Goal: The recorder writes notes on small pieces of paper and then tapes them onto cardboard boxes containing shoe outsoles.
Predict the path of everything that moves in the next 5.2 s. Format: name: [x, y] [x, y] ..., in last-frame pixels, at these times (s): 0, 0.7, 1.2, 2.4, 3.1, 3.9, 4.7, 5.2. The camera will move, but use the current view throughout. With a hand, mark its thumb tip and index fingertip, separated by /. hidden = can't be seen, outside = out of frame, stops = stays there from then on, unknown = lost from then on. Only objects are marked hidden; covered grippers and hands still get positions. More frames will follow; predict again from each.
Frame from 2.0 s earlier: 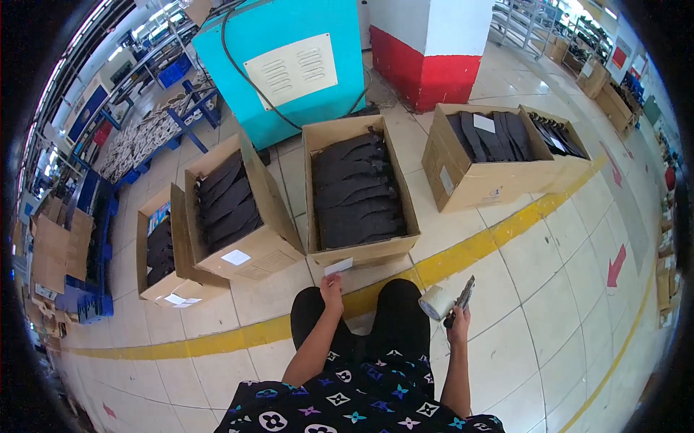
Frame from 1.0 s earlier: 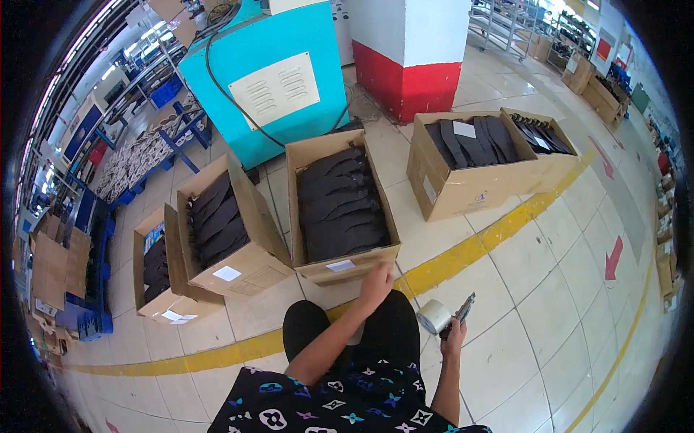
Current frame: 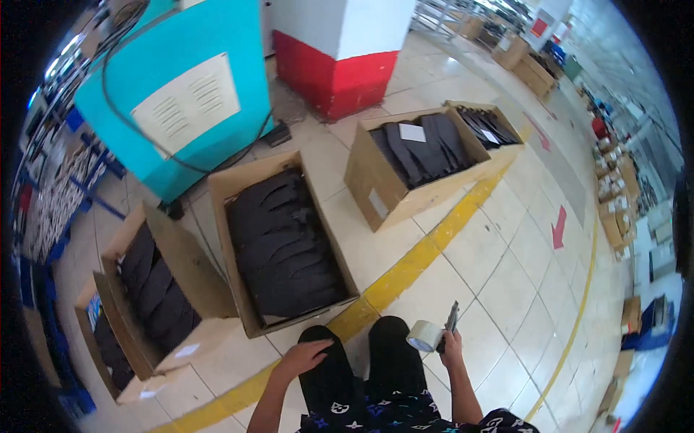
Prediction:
roll of clear tape: [424, 336] [477, 322] [489, 280] [495, 262] [517, 230] [508, 289] hidden hidden
utility knife: [450, 324] [495, 327] [506, 288] [512, 264] [537, 221] [521, 274] hidden hidden
small white paper note: [412, 132] [412, 132] [412, 132] [375, 135] [492, 210] [484, 307] hidden hidden
open cardboard box of black outsoles: [416, 162] [416, 162] [416, 159] [363, 175] stops
left hand: [311, 352]/[316, 340] [395, 197]/[390, 190] [421, 197]/[420, 193] [364, 156]/[361, 150] [479, 211]/[476, 219] [498, 289]/[495, 287] [437, 276]/[434, 279] [446, 241]/[445, 247]
right hand: [444, 331]/[442, 325] [493, 324]/[490, 322] [504, 287]/[501, 282] [511, 266]/[506, 265] [533, 223]/[531, 221] [519, 283]/[525, 276] [444, 243]/[445, 241] [418, 237]/[424, 226]

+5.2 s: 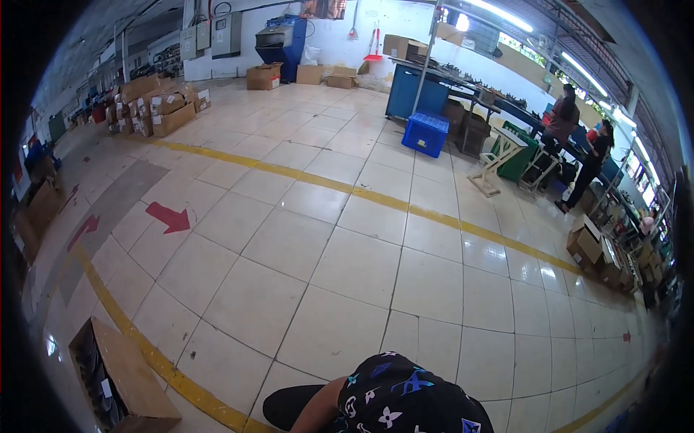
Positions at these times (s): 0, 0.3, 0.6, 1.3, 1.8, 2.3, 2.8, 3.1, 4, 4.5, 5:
utility knife: hidden hidden hidden [289, 404] outside [220, 389] [160, 397] [164, 407] outside outside [270, 422]
left hand: outside outside/[265, 429] [339, 336]/[347, 328] outside outside outside unknown
right hand: outside outside [301, 425]/[273, 416] [300, 410]/[290, 402] outside [232, 426]/[227, 410] [173, 431]/[171, 415] outside/[175, 429] outside outside [278, 421]/[275, 429]

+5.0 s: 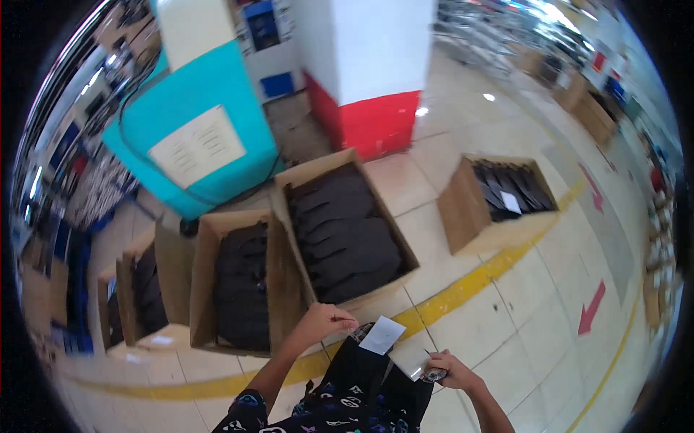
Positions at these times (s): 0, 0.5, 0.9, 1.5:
roll of clear tape: [411, 358] [422, 338] [416, 353] [412, 307]
utility knife: [434, 375] [441, 347] [429, 360] [411, 328]
small white paper note: [383, 336] [393, 335] [385, 348] [361, 320]
left hand: [353, 323]/[355, 317] [360, 339]/[358, 338] [356, 352]/[355, 352] [331, 327]/[330, 325]
right hand: [429, 380]/[426, 375] [451, 348]/[442, 347] [438, 360]/[432, 356] [429, 315]/[421, 317]

